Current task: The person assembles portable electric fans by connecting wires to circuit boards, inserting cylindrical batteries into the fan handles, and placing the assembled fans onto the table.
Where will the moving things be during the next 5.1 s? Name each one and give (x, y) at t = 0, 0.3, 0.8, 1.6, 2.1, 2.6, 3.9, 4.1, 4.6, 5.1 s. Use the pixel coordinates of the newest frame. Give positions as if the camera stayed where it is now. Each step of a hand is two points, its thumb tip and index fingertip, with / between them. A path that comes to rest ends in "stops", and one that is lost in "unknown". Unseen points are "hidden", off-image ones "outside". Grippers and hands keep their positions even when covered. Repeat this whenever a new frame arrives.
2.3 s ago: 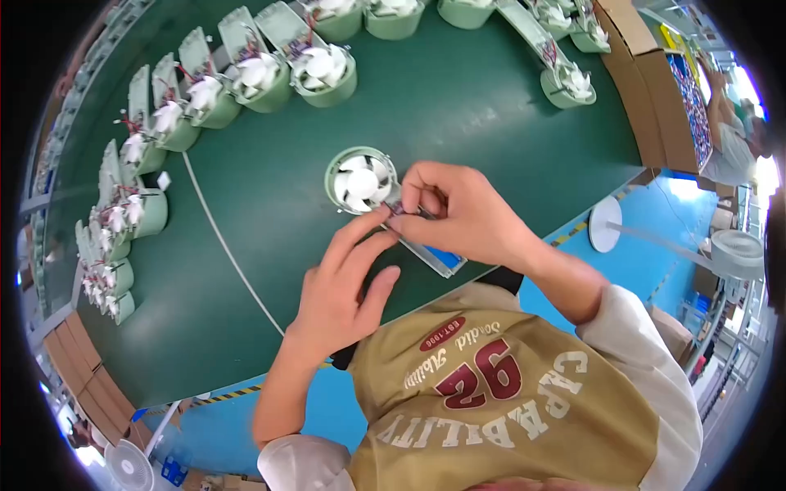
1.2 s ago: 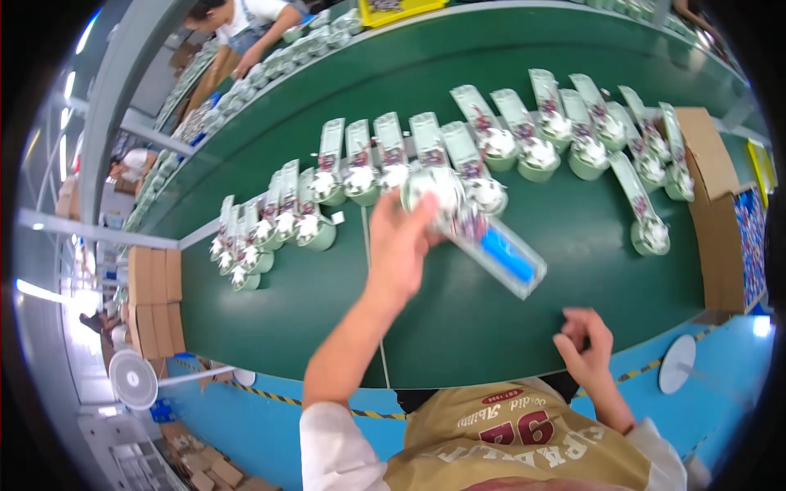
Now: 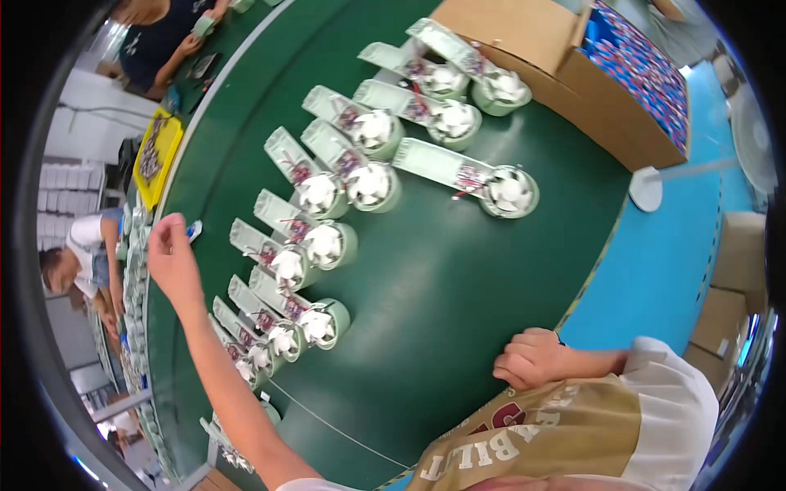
green handheld fan assembly: (473, 180) (473, 180) (450, 340) (439, 385) (432, 383) stops
left hand: (174, 217)/(173, 215) (533, 206)/(518, 171) (487, 381)/(464, 389) (456, 401)/(426, 415) (423, 387)/(413, 392) (446, 385)/(434, 385) (466, 386)/(454, 382) (462, 382)/(461, 383) stops
right hand: (495, 368)/(504, 363) (489, 365)/(503, 362) (514, 322)/(515, 324) (443, 370)/(429, 372) (448, 375)/(443, 373) (459, 372)/(445, 374) (461, 363)/(453, 362) (463, 364)/(454, 365) (462, 363)/(456, 368) (465, 365)/(455, 372)

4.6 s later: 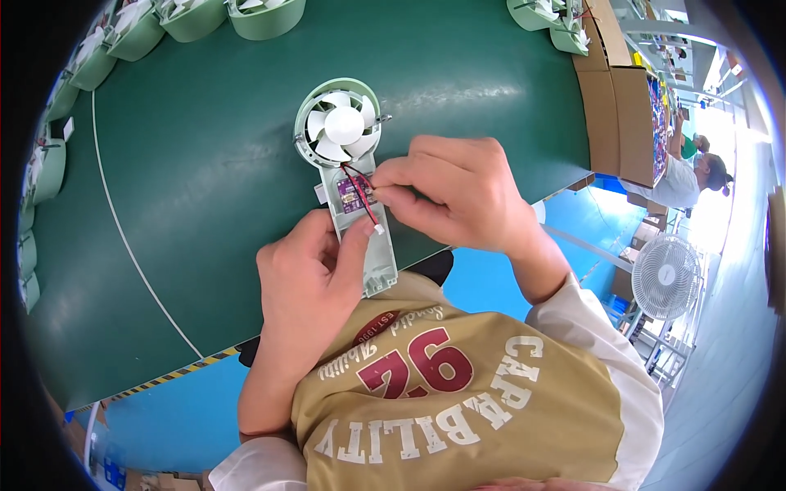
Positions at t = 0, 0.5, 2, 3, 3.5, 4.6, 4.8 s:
green handheld fan assembly: (350, 182) (344, 183) (344, 180) (346, 182) (345, 180) (320, 176) (320, 176)
left hand: (364, 225)/(350, 236) (368, 226)/(351, 237) (347, 226)/(345, 218) (359, 226)/(349, 218) (355, 227)/(347, 222) (321, 235)/(319, 234) (298, 237)/(304, 239)
right hand: (390, 186)/(386, 182) (391, 193)/(385, 185) (366, 216)/(361, 213) (368, 188)/(361, 171) (369, 194)/(357, 192) (652, 76)/(659, 74) (638, 81)/(635, 71)

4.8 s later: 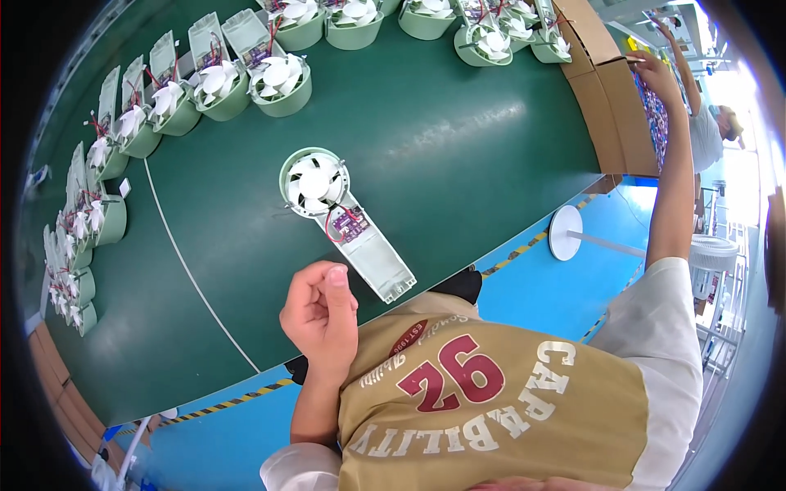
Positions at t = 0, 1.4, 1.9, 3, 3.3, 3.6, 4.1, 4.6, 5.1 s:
blue cylindrical battery: hidden (419, 318) hidden (454, 287) (448, 274) (429, 217) (423, 210) (420, 221) (418, 226)
left hand: (334, 270)/(340, 271) (421, 347)/(418, 307) (413, 329)/(396, 302) (397, 306)/(389, 286) (387, 295)/(378, 281) (374, 270)/(347, 261) (382, 263)/(374, 269) (381, 261)/(374, 272) (382, 263)/(372, 279)
right hand: (634, 64)/(629, 54) (432, 309)/(386, 295) (423, 310)/(424, 299) (411, 310)/(406, 290) (405, 292)/(401, 279) (388, 231)/(385, 220) (385, 221)/(379, 211) (388, 220)/(379, 212) (395, 218)/(383, 215)

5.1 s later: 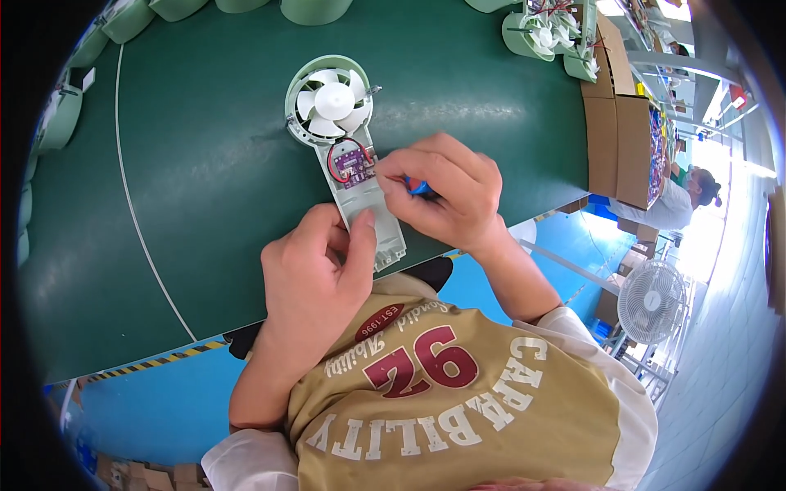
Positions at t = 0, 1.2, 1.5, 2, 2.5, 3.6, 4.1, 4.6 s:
blue cylindrical battery: (420, 188) (415, 211) (413, 217) (425, 216) (409, 223) (391, 215) (379, 203) (372, 209)
left hand: (368, 220)/(352, 236) (361, 220)/(345, 230) (353, 212)/(351, 205) (355, 212)/(364, 200) (361, 211)/(367, 196) (362, 217)/(365, 192) (363, 215)/(366, 201) (354, 227)/(351, 234)
right hand: (394, 173)/(387, 166) (393, 204)/(381, 164) (407, 235)/(401, 177) (432, 224)/(411, 208) (414, 242)/(416, 205) (401, 235)/(414, 201) (392, 232)/(402, 206) (393, 232)/(396, 206)

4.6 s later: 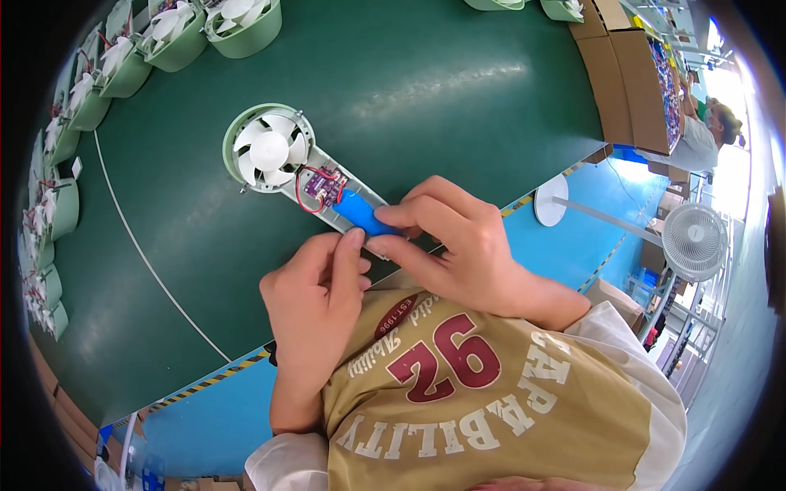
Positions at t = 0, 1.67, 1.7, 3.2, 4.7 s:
green handheld fan assembly: (314, 183) (306, 182) (306, 182) (312, 190) (334, 208)
blue cylindrical battery: (365, 215) (353, 217) (353, 217) (362, 236) (389, 257)
left hand: (351, 237)/(352, 243) (277, 223)/(289, 189) (274, 225)/(288, 188) (312, 223)/(304, 200) (295, 191)/(265, 145)
right hand: (390, 235)/(386, 209) (325, 204)/(321, 203) (325, 204)/(321, 202) (330, 188)/(327, 177) (363, 228)/(358, 173)

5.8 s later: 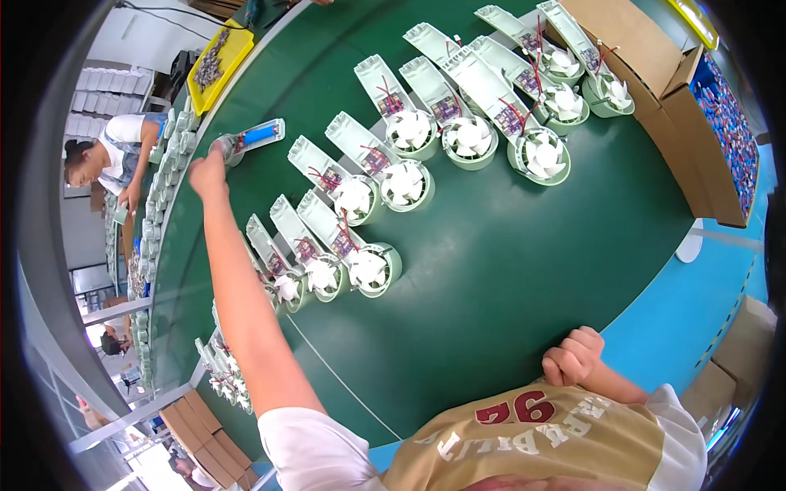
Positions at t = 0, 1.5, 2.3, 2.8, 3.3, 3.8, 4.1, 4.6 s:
green handheld fan assembly: (348, 247) (457, 371) (464, 350) (463, 347) (462, 350) stops
left hand: (219, 139)/(214, 157) (446, 377)/(436, 383) (461, 375)/(467, 363) (472, 383)/(461, 377) (473, 383)/(464, 381) (472, 384)/(464, 384) (481, 385)/(475, 386) (510, 377)/(493, 381)
right hand: (544, 354)/(554, 354) (502, 365)/(495, 358) (490, 380)/(491, 378) (482, 377)/(484, 378) (473, 381)/(476, 383) (468, 380)/(473, 382) (471, 378)/(476, 380) (472, 359)/(474, 353)

